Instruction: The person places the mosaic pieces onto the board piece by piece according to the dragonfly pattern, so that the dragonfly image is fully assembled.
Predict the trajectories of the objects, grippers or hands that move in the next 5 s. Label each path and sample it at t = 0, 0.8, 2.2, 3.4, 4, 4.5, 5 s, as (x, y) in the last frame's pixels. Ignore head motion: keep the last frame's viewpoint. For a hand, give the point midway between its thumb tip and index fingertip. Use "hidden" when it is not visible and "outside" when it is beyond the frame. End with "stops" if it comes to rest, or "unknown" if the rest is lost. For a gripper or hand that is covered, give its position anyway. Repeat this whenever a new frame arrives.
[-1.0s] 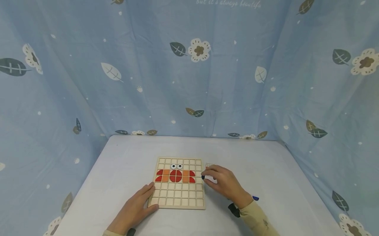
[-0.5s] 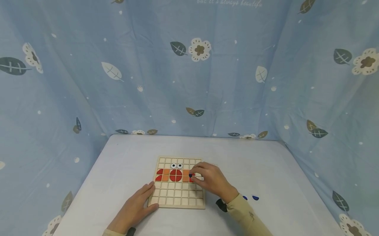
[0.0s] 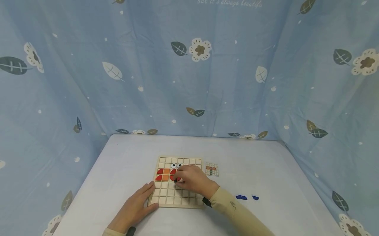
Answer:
right hand: (173, 184) (170, 188) (170, 189) (195, 183) (228, 190) (229, 200) (227, 201)

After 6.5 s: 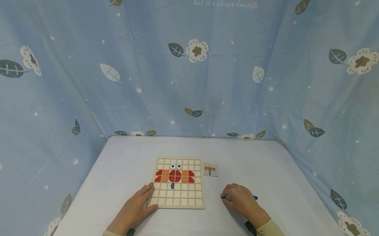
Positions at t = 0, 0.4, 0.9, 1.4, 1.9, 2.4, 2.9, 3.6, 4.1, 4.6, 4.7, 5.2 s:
blue semicircle mosaic piece: (223, 197) (222, 196) (211, 189) (198, 185) (188, 181) (180, 180) (176, 184) stops
right hand: (222, 202) (220, 201) (209, 193) (196, 188) (186, 184) (177, 184) (174, 189) (174, 190) (174, 190) (185, 183) (190, 183) (215, 191)

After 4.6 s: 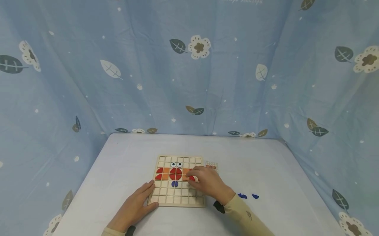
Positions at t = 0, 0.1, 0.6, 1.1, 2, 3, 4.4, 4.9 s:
blue semicircle mosaic piece: (240, 195) hidden hidden hidden (236, 192) (235, 191) (226, 185) (210, 181)
right hand: (186, 182) (190, 182) (216, 190) (233, 197) (235, 196) (234, 196) (227, 189) (209, 185)

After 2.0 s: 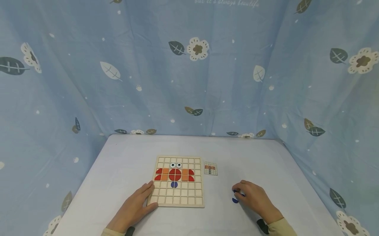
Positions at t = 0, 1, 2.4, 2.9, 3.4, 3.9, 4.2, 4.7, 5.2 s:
blue semicircle mosaic piece: (235, 191) (233, 191) (225, 185) (209, 181) (188, 186) (173, 192) stops
right hand: (234, 196) (233, 196) (225, 189) (208, 185) (186, 189) (170, 196) stops

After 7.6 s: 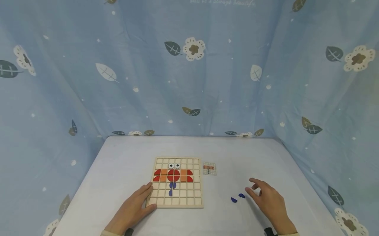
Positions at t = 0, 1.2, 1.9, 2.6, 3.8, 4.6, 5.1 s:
blue semicircle mosaic piece: hidden (249, 194) (242, 188) (216, 185) (177, 189) (174, 193) (174, 192)
right hand: (247, 188) (248, 199) (242, 193) (215, 189) (174, 194) (172, 198) (171, 196)

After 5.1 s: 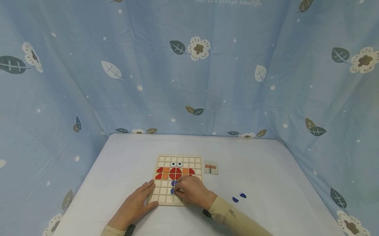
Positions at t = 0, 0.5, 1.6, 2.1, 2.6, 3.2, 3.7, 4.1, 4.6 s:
blue semicircle mosaic piece: (235, 200) (235, 200) (235, 200) (235, 200) (235, 200) (233, 198) (232, 198) (225, 192) (214, 188)
right hand: (173, 195) (174, 194) (212, 181) (230, 196) (234, 204) (232, 204) (231, 203) (225, 196) (214, 192)

